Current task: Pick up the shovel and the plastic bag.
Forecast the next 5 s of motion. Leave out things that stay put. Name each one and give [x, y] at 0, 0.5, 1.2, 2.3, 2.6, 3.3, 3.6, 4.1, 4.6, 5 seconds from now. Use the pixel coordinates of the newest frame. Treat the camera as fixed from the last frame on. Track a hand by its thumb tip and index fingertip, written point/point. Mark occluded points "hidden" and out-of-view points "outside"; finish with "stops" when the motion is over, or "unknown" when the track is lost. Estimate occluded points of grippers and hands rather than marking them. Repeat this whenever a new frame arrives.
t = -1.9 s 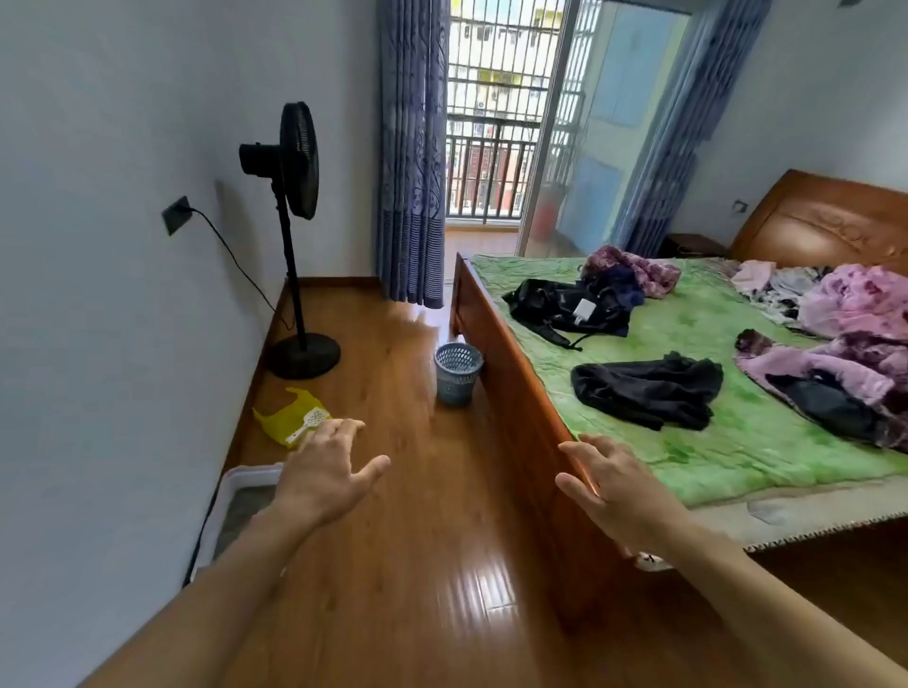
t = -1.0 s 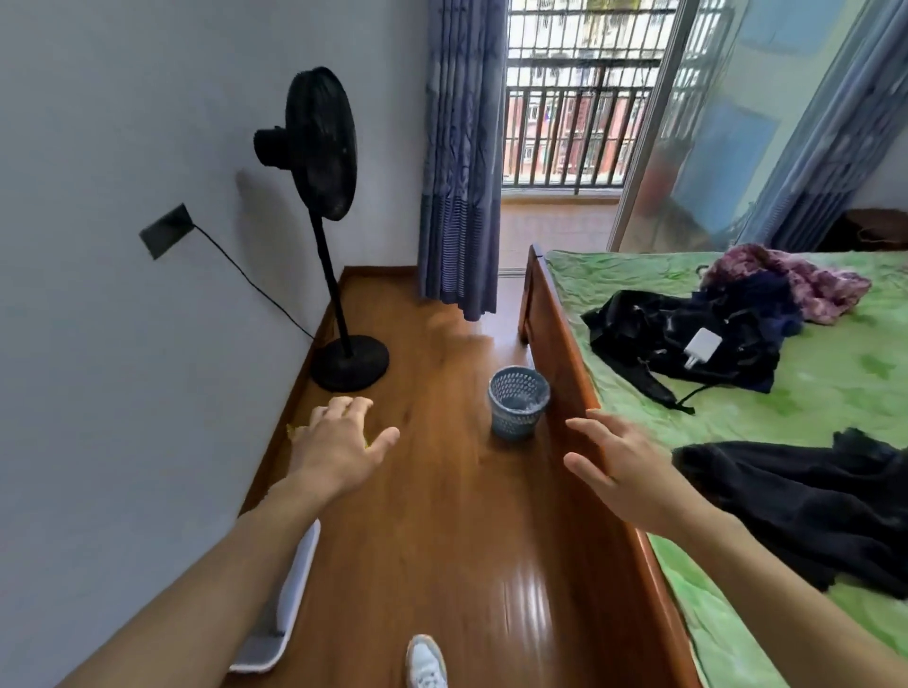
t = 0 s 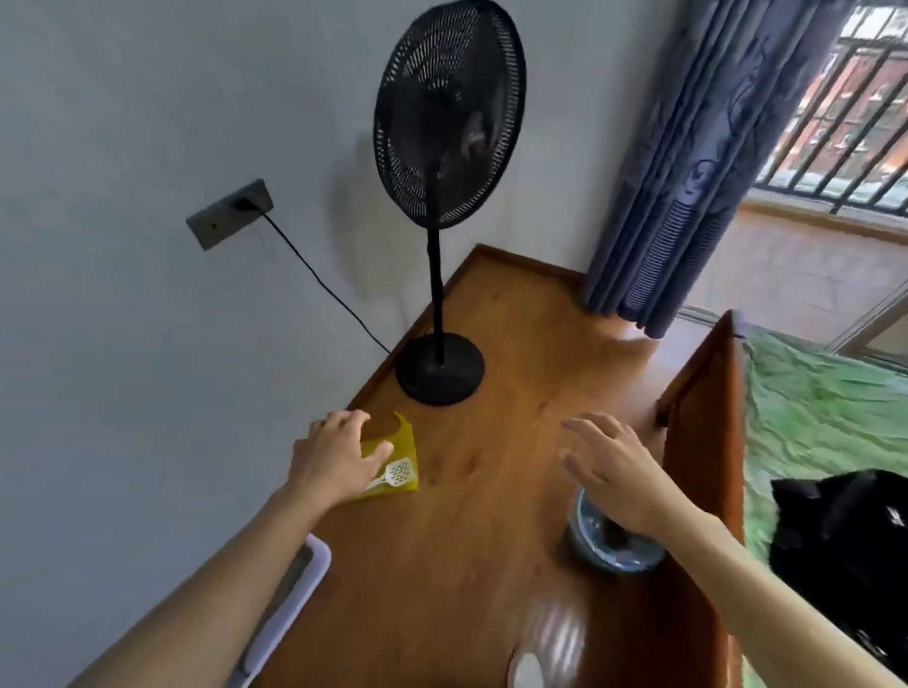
white slotted litter scoop: [393, 474] [393, 474] [393, 474] [392, 475] [393, 475] [348, 446] [311, 437] [212, 489] outside outside
yellow plastic bag: [393, 458] [393, 458] [393, 458] [393, 458] [377, 457] [377, 432] [360, 415] [323, 420] [241, 567] outside
left hand: [389, 438]/[366, 413] [353, 415]/[327, 403] [339, 415]/[321, 414] [377, 487]/[375, 476] [374, 488]/[377, 480] [335, 471]/[333, 467] [309, 474]/[302, 467] [223, 550]/[204, 541] outside outside
right hand: [562, 449]/[564, 421] [463, 366]/[459, 349] [408, 370]/[402, 369] [405, 459]/[404, 451] [404, 456]/[405, 450] [389, 413]/[385, 408] [371, 394]/[363, 390] [313, 394]/[305, 389] [223, 495]/[212, 495] outside

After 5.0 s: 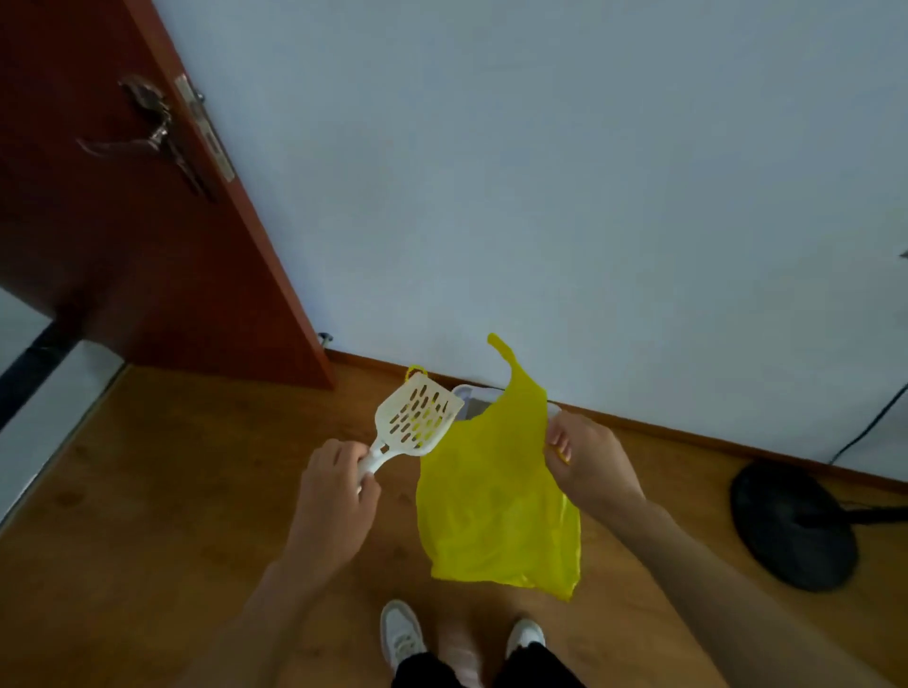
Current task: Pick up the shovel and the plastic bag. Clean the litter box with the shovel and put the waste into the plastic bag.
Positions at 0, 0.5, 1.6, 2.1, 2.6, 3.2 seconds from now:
white slotted litter scoop: [409, 424] [371, 381] [397, 411] [393, 426] [415, 408] [466, 410]
yellow plastic bag: [498, 499] [414, 443] [387, 417] [387, 434] stops
left hand: [369, 478]/[368, 458] [332, 425]/[332, 414] [377, 432]/[379, 422] [377, 441]/[379, 434] [403, 422]/[404, 420] [462, 438]/[460, 421]
right hand: [548, 452]/[550, 448] [489, 406]/[492, 403] [426, 416]/[427, 417] [419, 425]/[422, 420] [417, 425]/[419, 423] [459, 424]/[465, 421]

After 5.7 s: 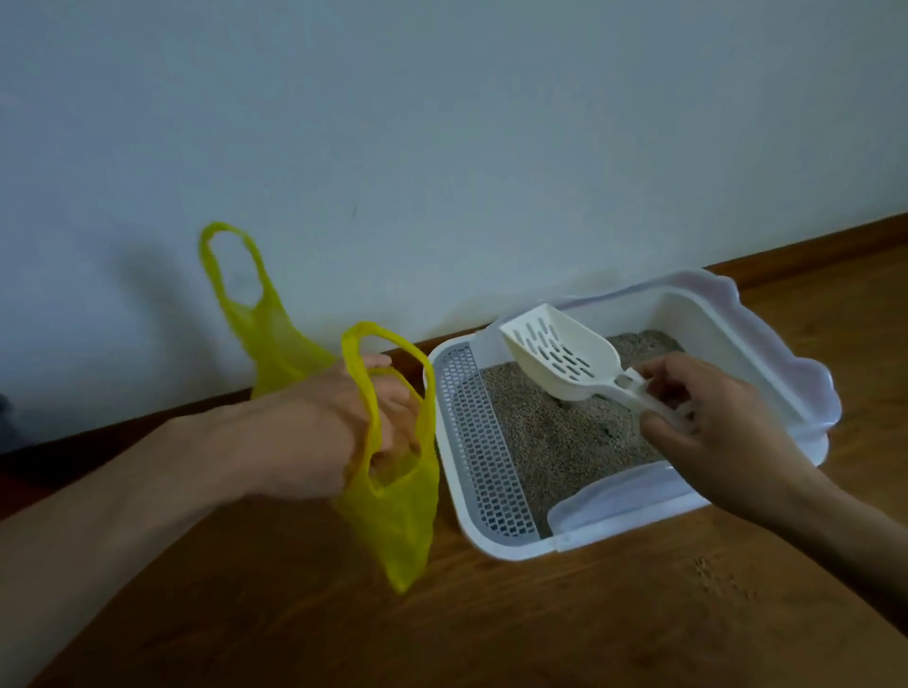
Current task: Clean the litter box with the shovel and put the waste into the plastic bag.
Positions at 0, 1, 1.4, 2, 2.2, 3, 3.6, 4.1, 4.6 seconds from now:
white slotted litter scoop: [579, 363] [435, 404] [456, 427] [491, 431] [510, 423] [617, 405] [610, 414] [587, 394] [609, 379]
yellow plastic bag: hidden hidden [355, 498] [379, 463] [376, 454] [380, 426] [393, 423] [390, 423] [391, 431]
right hand: [640, 411]/[630, 383] [498, 412]/[470, 394] [506, 426]/[468, 405] [550, 443]/[521, 423] [575, 441]/[541, 418] [660, 426]/[648, 410] [652, 423]/[649, 416] [630, 411]/[626, 406] [671, 410]/[652, 385]

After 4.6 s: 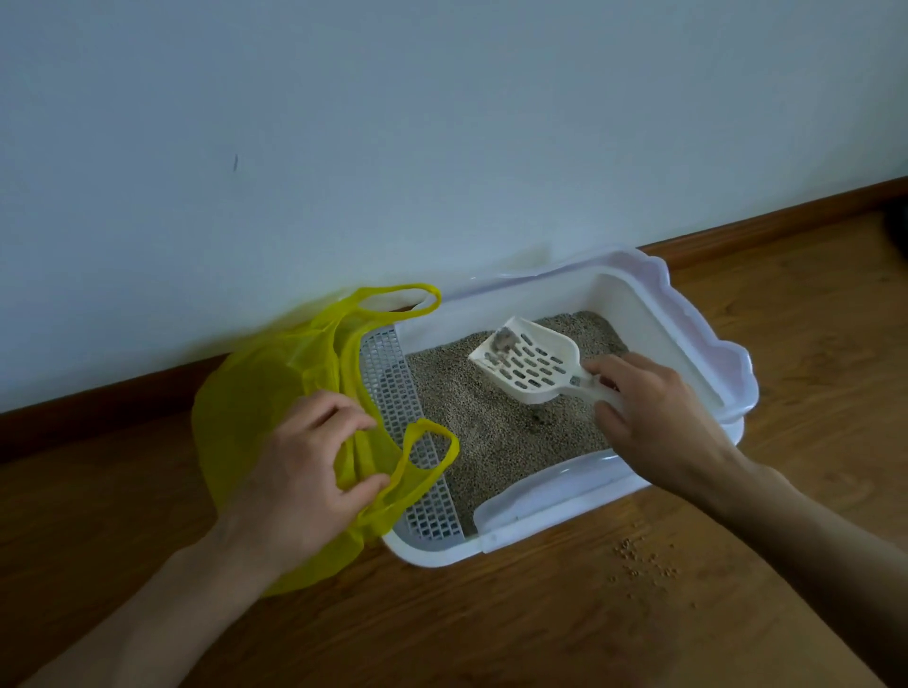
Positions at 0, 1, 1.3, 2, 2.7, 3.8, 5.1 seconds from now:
white slotted litter scoop: [541, 366] [487, 371] [396, 375] [394, 382] [398, 390] [567, 388] [551, 376]
small gray litter clump: [504, 340] [476, 363] [390, 365] [357, 405] hidden hidden hidden
left hand: [383, 493]/[376, 437] [370, 510]/[345, 439] [364, 506]/[332, 432] [380, 501]/[355, 429] [374, 499]/[350, 430] [418, 466]/[402, 405] [408, 473]/[392, 412]
right hand: [601, 398]/[584, 372] [558, 405]/[533, 376] [483, 414]/[459, 393] [486, 418]/[462, 404] [490, 421]/[471, 411] [613, 388]/[611, 387] [602, 402]/[602, 408]

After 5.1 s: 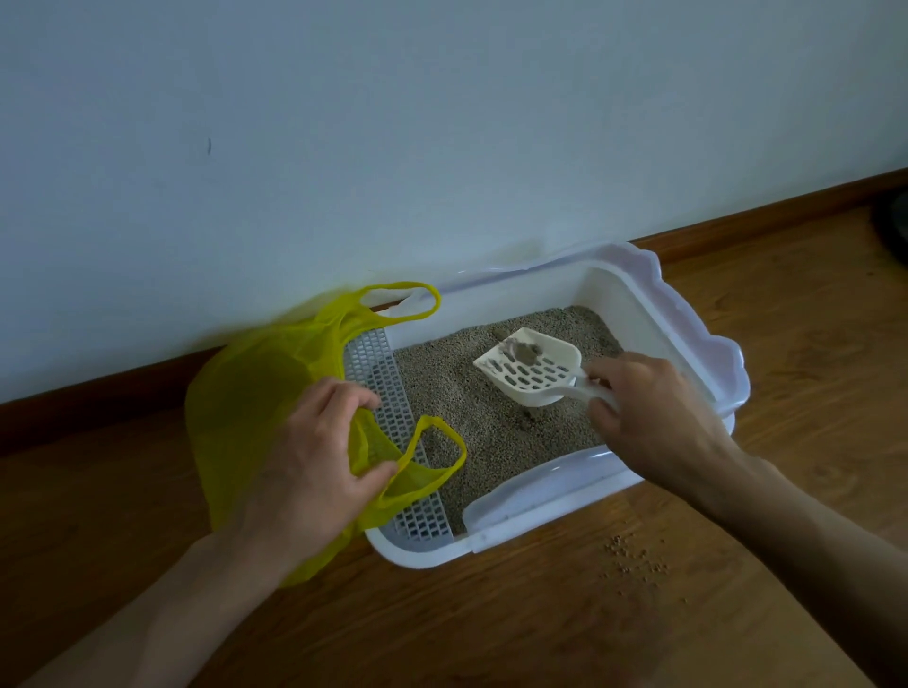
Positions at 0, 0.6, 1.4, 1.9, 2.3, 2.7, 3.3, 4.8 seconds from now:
white slotted litter scoop: [542, 372] [533, 371] [363, 384] [366, 377] [378, 386] [513, 357] [531, 358] [517, 373]
yellow plastic bag: [284, 426] [288, 430] [278, 444] [274, 444] [276, 444] [276, 436] [285, 428] [287, 442]
small gray litter clump: [524, 352] [507, 357] [329, 377] hidden hidden hidden hidden hidden
left hand: [396, 473]/[379, 410] [387, 473]/[370, 409] [347, 478]/[315, 409] [348, 476]/[317, 409] [356, 476]/[325, 406] [364, 450]/[338, 401] [378, 447]/[361, 402] [365, 463]/[349, 413]
right hand: [594, 398]/[594, 404] [588, 399]/[582, 400] [445, 410]/[431, 396] [448, 394]/[428, 381] [465, 397]/[440, 383] [569, 367]/[569, 378] [569, 368]/[568, 366] [575, 398]/[576, 407]

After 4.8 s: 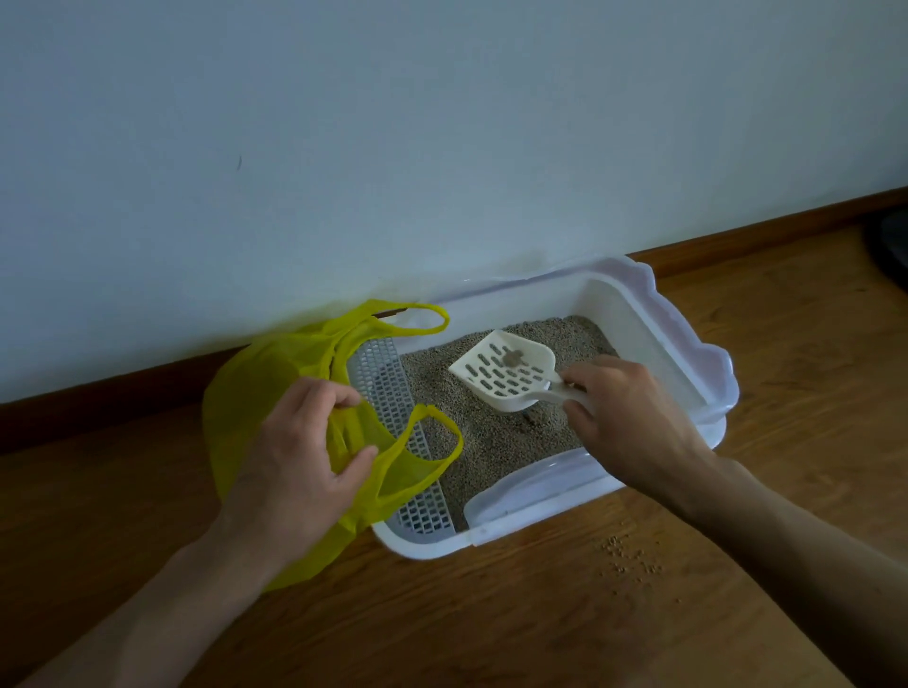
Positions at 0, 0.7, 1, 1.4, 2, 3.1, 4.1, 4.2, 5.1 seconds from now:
white slotted litter scoop: [516, 374] [422, 368] [388, 379] [513, 380] [577, 428] [549, 378] [539, 371] [531, 370] [415, 380]
small gray litter clump: [512, 359] [419, 345] hidden hidden hidden hidden hidden hidden hidden
small gray litter clump: hidden hidden hidden hidden hidden [524, 363] [499, 372] [489, 372] hidden
left hand: [373, 455]/[359, 407] [368, 454]/[353, 404] [359, 459]/[343, 406] [370, 454]/[356, 403] [402, 451]/[392, 403] [394, 456]/[384, 409] [382, 462]/[370, 411] [381, 460]/[369, 409] [374, 459]/[363, 410]
right hand: [571, 399]/[572, 407] [493, 395]/[489, 390] [497, 427]/[471, 412] [573, 377]/[569, 384] [624, 399]/[617, 397] [611, 395]/[593, 377] [598, 394]/[583, 380] [594, 397]/[574, 377] [492, 402]/[476, 388]

